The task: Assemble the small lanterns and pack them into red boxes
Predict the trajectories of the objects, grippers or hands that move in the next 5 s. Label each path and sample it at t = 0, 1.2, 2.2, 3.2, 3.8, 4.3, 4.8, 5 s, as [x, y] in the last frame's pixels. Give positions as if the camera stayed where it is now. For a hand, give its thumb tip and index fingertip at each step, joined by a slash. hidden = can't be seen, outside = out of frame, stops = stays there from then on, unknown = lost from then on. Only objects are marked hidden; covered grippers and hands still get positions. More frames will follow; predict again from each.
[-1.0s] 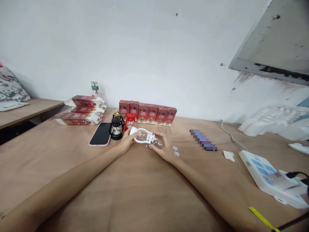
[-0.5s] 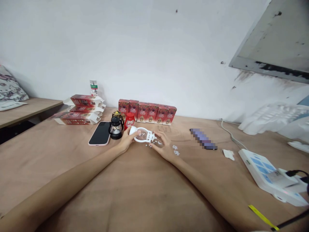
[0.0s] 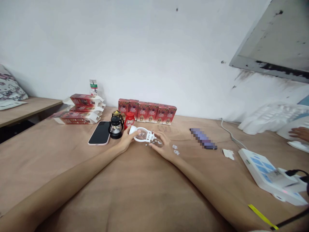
white mini lantern: [141, 135] [142, 131] [143, 131] [149, 136] stops
red cardboard lantern box: [76, 118] [76, 118] [76, 118] [70, 119] [135, 116] [143, 125] stops
left hand: [142, 131]/[137, 129] [140, 131]/[136, 128] [145, 137]/[139, 123] [95, 121]/[91, 116] [126, 128]/[128, 107] [142, 135]/[149, 117] [144, 135]/[153, 121] [143, 135]/[151, 120]
right hand: [150, 143]/[152, 133] [158, 133]/[160, 125] [144, 131]/[144, 123] [153, 118]/[154, 109] [150, 144]/[147, 137] [158, 128]/[154, 127] [155, 133]/[159, 136] [155, 134]/[160, 137]

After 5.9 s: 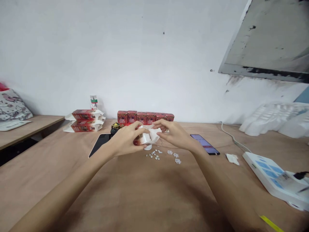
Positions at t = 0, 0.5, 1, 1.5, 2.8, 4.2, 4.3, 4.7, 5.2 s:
white mini lantern: [148, 147] [148, 147] [148, 147] hidden [149, 139] [150, 128] [149, 129] [151, 130] [151, 131]
red cardboard lantern box: [146, 137] [147, 131] [145, 135] [146, 135] [134, 134] [146, 146] [146, 146] [149, 147] [151, 148]
left hand: [146, 145]/[149, 135] [152, 140]/[147, 120] [150, 138]/[147, 128] [151, 141]/[146, 124] [139, 134]/[126, 118] [147, 149]/[142, 131] [147, 148]/[143, 130] [148, 151]/[147, 126] [150, 152]/[146, 128]
right hand: [159, 133]/[151, 126] [157, 126]/[156, 121] [153, 127]/[150, 124] [150, 133]/[153, 126] [146, 142]/[146, 125] [147, 135]/[150, 117] [146, 138]/[148, 121] [149, 137]/[150, 124] [151, 140]/[149, 124]

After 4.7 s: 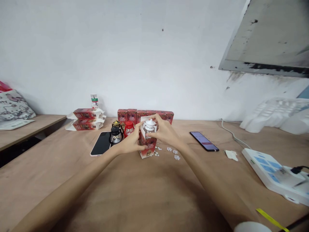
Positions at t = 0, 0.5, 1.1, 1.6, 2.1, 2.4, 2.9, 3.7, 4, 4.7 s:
white mini lantern: [150, 128] [150, 128] [152, 136] hidden hidden hidden hidden hidden hidden hidden
red cardboard lantern box: [148, 143] [150, 144] [150, 147] [149, 147] [149, 147] [149, 145] [148, 146] [187, 125] [181, 124] [175, 122]
left hand: [148, 147]/[147, 124] [149, 148]/[146, 126] [149, 151]/[151, 123] [147, 150]/[153, 128] [149, 149]/[150, 135] [150, 148]/[142, 131] [150, 149]/[145, 136] [153, 163]/[154, 149] stops
right hand: [148, 134]/[149, 122] [150, 137]/[148, 122] [150, 141]/[148, 138] [159, 127]/[155, 118] [151, 132]/[143, 131] [149, 135]/[143, 133] [149, 135]/[142, 133] [188, 125]/[186, 115] [180, 125]/[182, 115] [173, 116]/[175, 107]

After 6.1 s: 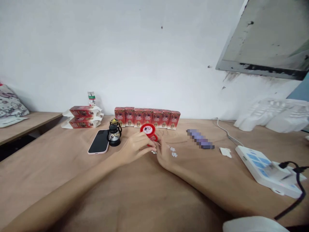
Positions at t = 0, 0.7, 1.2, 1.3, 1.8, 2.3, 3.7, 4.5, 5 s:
red mini lantern: [149, 133] [150, 140] [149, 143] [149, 142] [151, 142] [150, 144] [147, 151] [146, 148] [145, 146]
left hand: [155, 149]/[154, 149] [150, 138]/[151, 142] [151, 138]/[150, 142] [151, 138]/[149, 142] [152, 139]/[151, 141] [152, 138]/[148, 140] [147, 154]/[149, 145] [147, 152]/[146, 143] [147, 150]/[146, 142]
right hand: [155, 142]/[153, 141] [157, 148]/[154, 145] [157, 149]/[154, 147] [157, 149]/[154, 148] [157, 149]/[154, 147] [158, 150]/[154, 147] [156, 152]/[153, 151] [158, 148]/[156, 148] [155, 151]/[151, 149]

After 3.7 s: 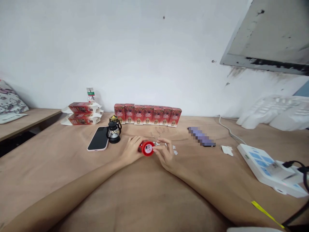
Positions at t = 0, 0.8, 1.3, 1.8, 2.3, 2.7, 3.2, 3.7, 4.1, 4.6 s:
red mini lantern: [147, 148] [146, 145] [145, 143] [145, 144] [147, 147] [148, 150] [147, 147] [147, 143] [149, 145] [149, 131]
left hand: [147, 151]/[149, 142] [146, 150]/[146, 140] [147, 148]/[145, 139] [147, 148]/[146, 139] [146, 151]/[147, 142] [148, 153]/[148, 143] [146, 150]/[146, 141] [146, 149]/[148, 142] [146, 150]/[149, 145] [154, 139]/[155, 145]
right hand: [156, 149]/[153, 148] [158, 146]/[156, 146] [155, 149]/[151, 146] [153, 150]/[151, 149] [158, 145]/[156, 144] [156, 149]/[153, 151] [158, 145]/[156, 144] [156, 146]/[154, 142] [157, 143]/[157, 139] [155, 144]/[153, 140]

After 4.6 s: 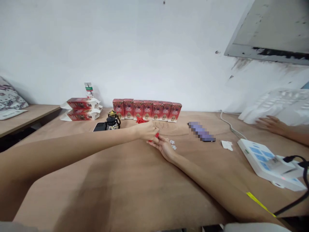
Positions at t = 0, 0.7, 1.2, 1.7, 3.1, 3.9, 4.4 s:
red mini lantern: [147, 127] [149, 133] [151, 139] [150, 139] [147, 135] [146, 135] [148, 139]
left hand: [152, 135]/[153, 140] [148, 140]/[149, 131] [148, 145]/[149, 132] [147, 145]/[148, 135] [146, 141]/[145, 132] [147, 140]/[143, 132] [149, 142]/[145, 135]
right hand: [153, 139]/[151, 136] [156, 135]/[156, 135] [159, 135]/[159, 134] [159, 136]/[158, 134] [160, 142]/[156, 128] [158, 138]/[158, 138] [158, 140]/[154, 136]

